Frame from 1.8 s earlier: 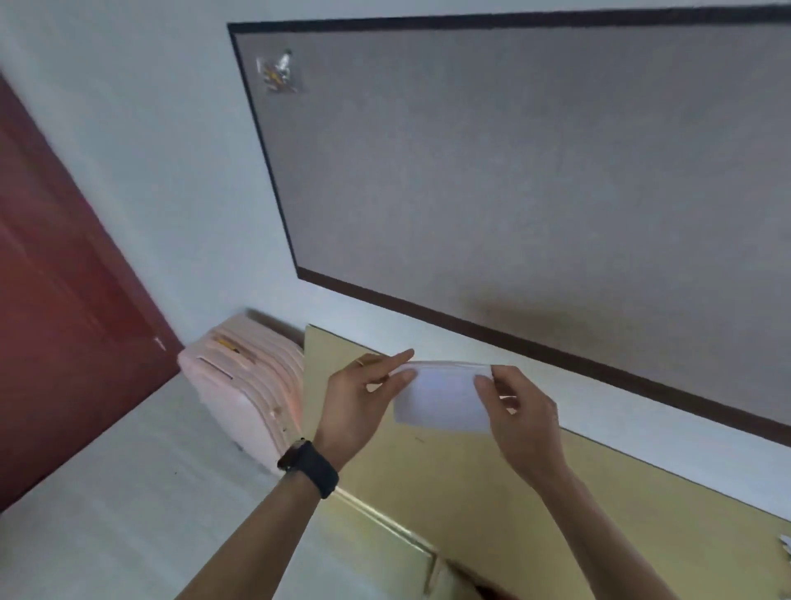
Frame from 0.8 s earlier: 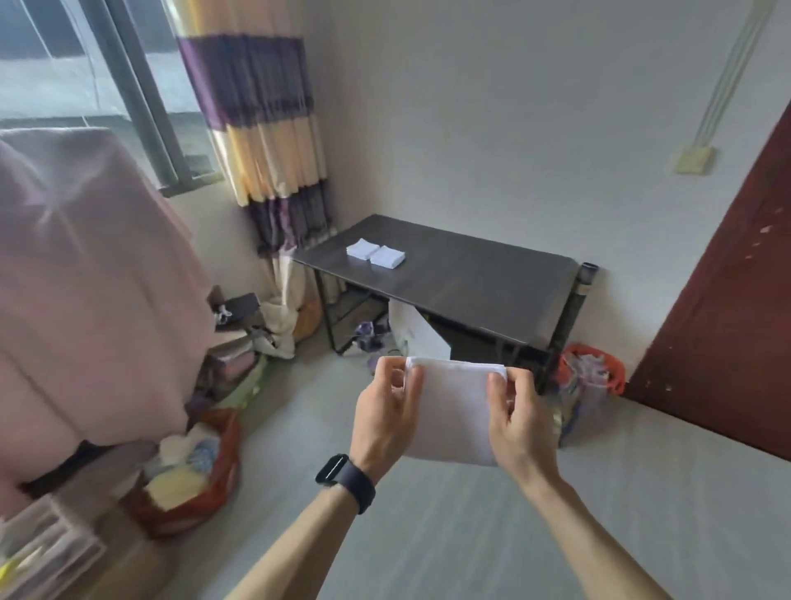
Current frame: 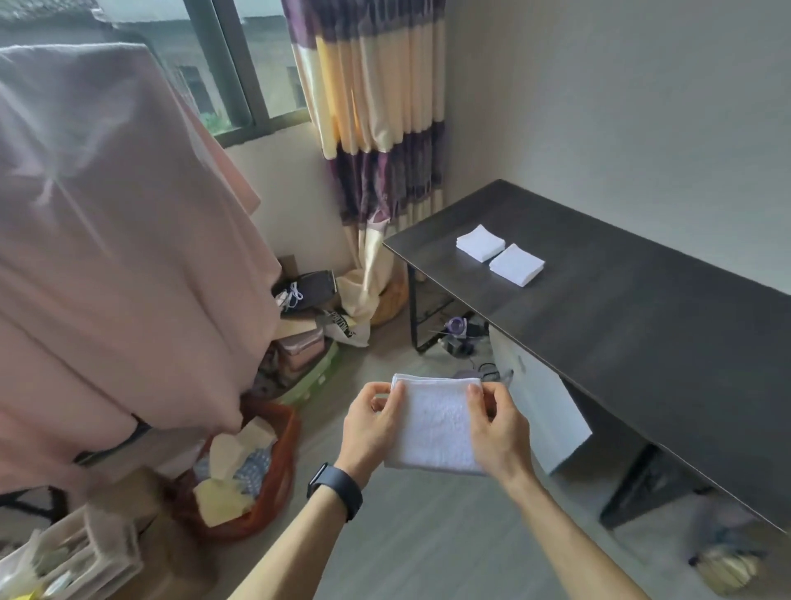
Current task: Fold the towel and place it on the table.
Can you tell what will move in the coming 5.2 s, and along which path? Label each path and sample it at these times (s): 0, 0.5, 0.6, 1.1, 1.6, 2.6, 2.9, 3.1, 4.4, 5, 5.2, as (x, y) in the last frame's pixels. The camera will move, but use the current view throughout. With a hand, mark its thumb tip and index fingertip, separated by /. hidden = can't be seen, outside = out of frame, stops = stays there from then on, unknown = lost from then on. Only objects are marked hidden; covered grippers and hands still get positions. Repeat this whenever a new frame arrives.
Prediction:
white towel: (435, 423) (414, 290) (421, 273) (467, 223) (480, 231) (481, 232) (478, 236) (478, 241) hidden hidden hidden
left hand: (401, 381)/(402, 394) (402, 274)/(400, 274) (410, 259)/(408, 260) (461, 208)/(459, 213) (477, 219)/(476, 221) (474, 224)/(474, 220) (473, 235)/(482, 227) (474, 238)/(480, 232) outside unknown
right hand: (473, 385)/(469, 396) (430, 286)/(435, 284) (436, 270)/(442, 264) (482, 220)/(488, 221) (495, 231)/(500, 234) (487, 238)/(499, 238) (486, 235)/(500, 239) (483, 240)/(497, 245) unknown

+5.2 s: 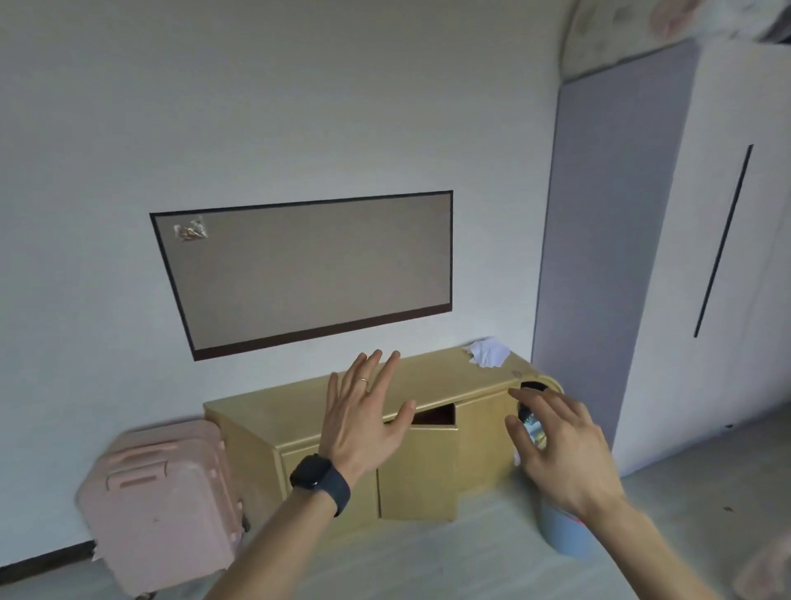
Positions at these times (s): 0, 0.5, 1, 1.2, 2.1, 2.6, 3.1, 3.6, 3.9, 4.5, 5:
white towel: (488, 353) (488, 353) (488, 353) (488, 353) (484, 347) (451, 323) (419, 325) (405, 334) (406, 334) (396, 342) (393, 351)
left hand: (411, 398)/(394, 348) (436, 315)/(424, 297) (425, 327)/(419, 320) (429, 343)/(423, 337) (439, 376)/(431, 368) (435, 318)/(429, 313) (409, 316)/(410, 316) (394, 325)/(395, 323) (402, 316)/(402, 323) (374, 340)/(375, 342) (373, 347)/(370, 348)
right hand: (514, 421)/(512, 396) (498, 318)/(495, 313) (473, 341)/(475, 335) (474, 347)/(476, 344) (480, 353)/(480, 357) (453, 300)/(450, 303) (420, 303)/(418, 303) (406, 311)/(405, 311) (400, 311)/(401, 313) (409, 321)/(408, 321) (411, 328)/(410, 329)

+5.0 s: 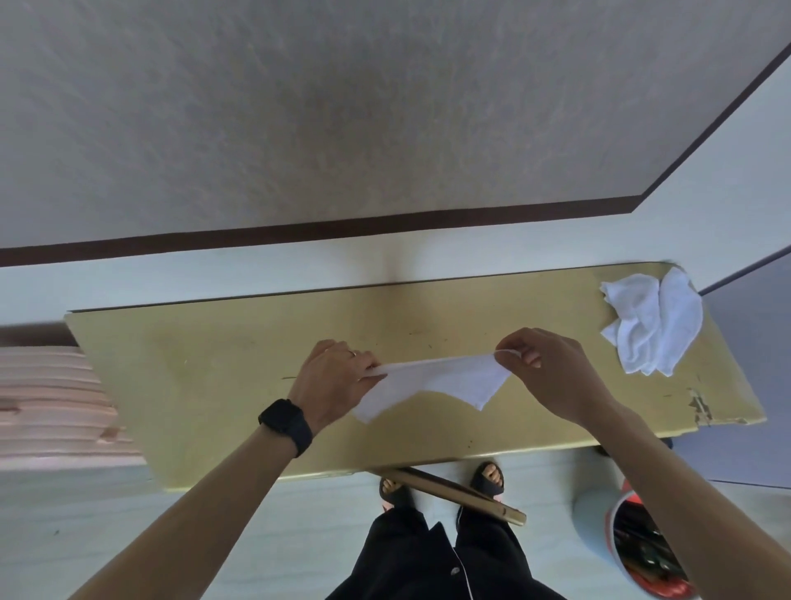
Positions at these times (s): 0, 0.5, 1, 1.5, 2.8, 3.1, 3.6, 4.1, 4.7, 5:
white towel: (433, 380) (411, 303) (401, 385) (401, 420) (397, 406) (396, 406) (393, 407) (392, 405) (391, 372) (393, 370)
left hand: (378, 372)/(371, 367) (338, 286)/(339, 281) (345, 451)/(348, 441) (349, 437)/(352, 434) (342, 390)/(343, 388) (365, 394)/(365, 386) (367, 379)/(368, 382) (353, 392)/(351, 389) (372, 417)/(366, 419) (379, 450)/(379, 428)
right hand: (503, 354)/(500, 357) (500, 283)/(496, 280) (477, 426)/(475, 424) (462, 420)/(458, 420) (455, 380)/(451, 376) (428, 387)/(424, 378) (420, 380)/(416, 382) (434, 396)/(434, 391) (403, 363)/(392, 334) (418, 431)/(418, 407)

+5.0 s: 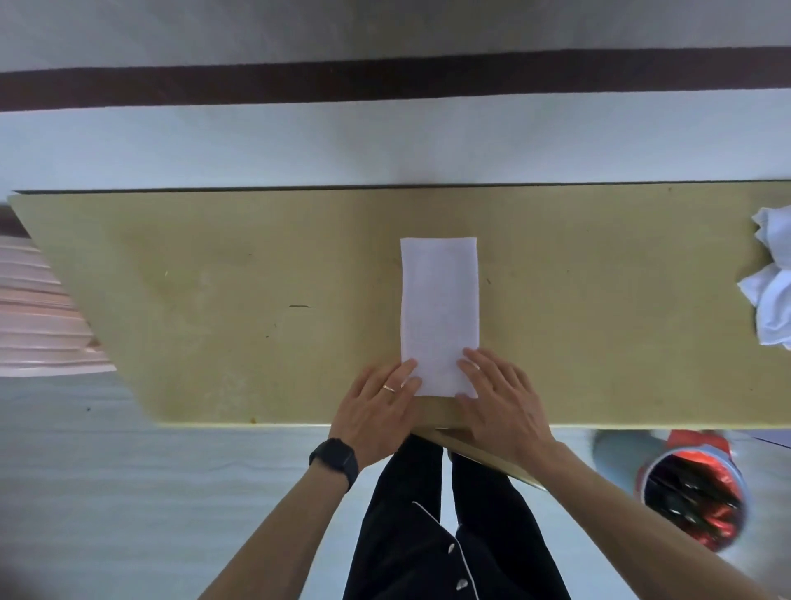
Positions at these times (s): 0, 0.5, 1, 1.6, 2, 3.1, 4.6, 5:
white towel: (440, 315) (443, 353) (446, 349) (449, 313) (449, 311) (448, 311) (441, 275) hidden
left hand: (411, 409)/(412, 382) (383, 423)/(409, 417) (420, 411)/(422, 405) (421, 277)/(414, 276) (425, 270)/(418, 271) (433, 327)/(428, 286) (372, 257)/(374, 247) unknown
right hand: (464, 394)/(466, 363) (467, 439)/(467, 410) (472, 421)/(471, 410) (490, 292)/(481, 303) (489, 287)/(483, 300) (468, 328)/(476, 296) (512, 256)/(534, 243) unknown

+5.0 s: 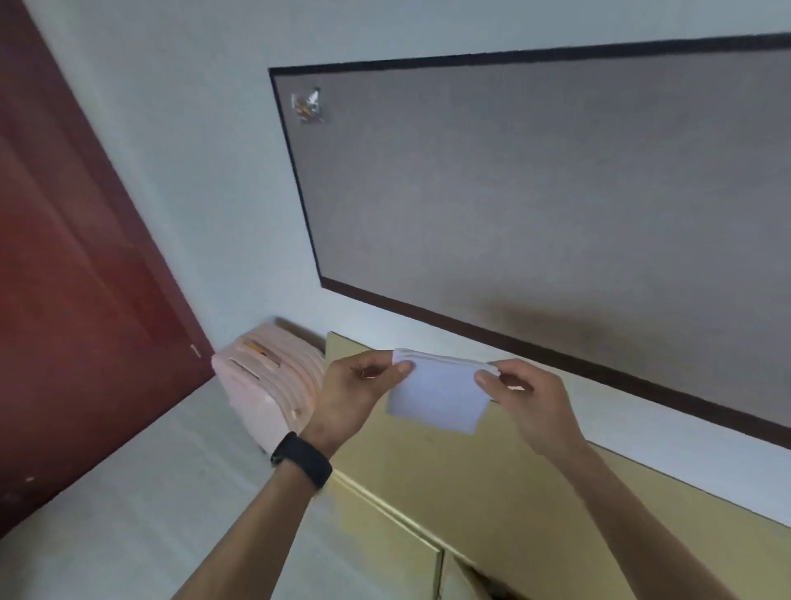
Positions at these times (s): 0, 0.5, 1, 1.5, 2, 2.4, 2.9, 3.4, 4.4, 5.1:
white towel: (439, 391) outside hidden hidden hidden hidden hidden hidden hidden hidden
left hand: (407, 367)/(410, 366) outside unknown
right hand: (478, 376)/(479, 378) outside unknown

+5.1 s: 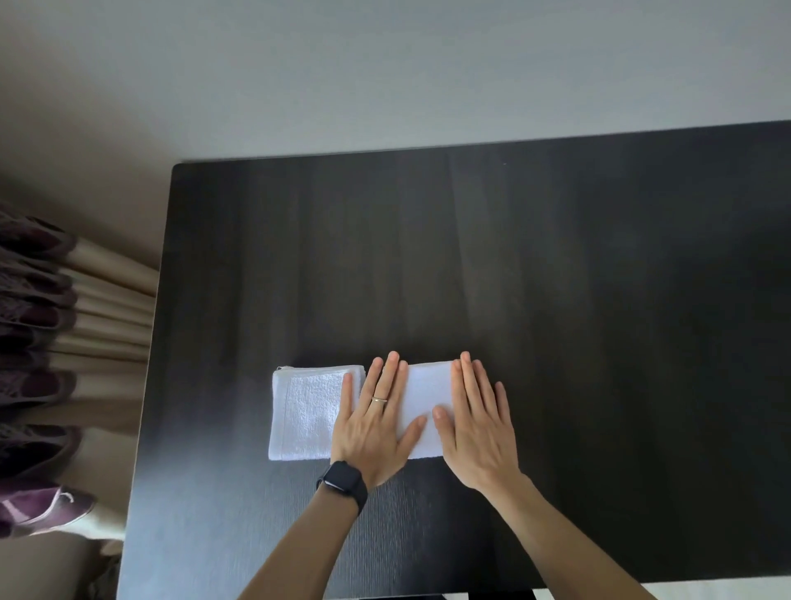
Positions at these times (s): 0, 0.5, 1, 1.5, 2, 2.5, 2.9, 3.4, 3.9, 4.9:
left hand: (419, 413)/(396, 366) (437, 422)/(410, 373) outside unknown
right hand: (443, 405)/(462, 365) (467, 432)/(493, 374) outside unknown

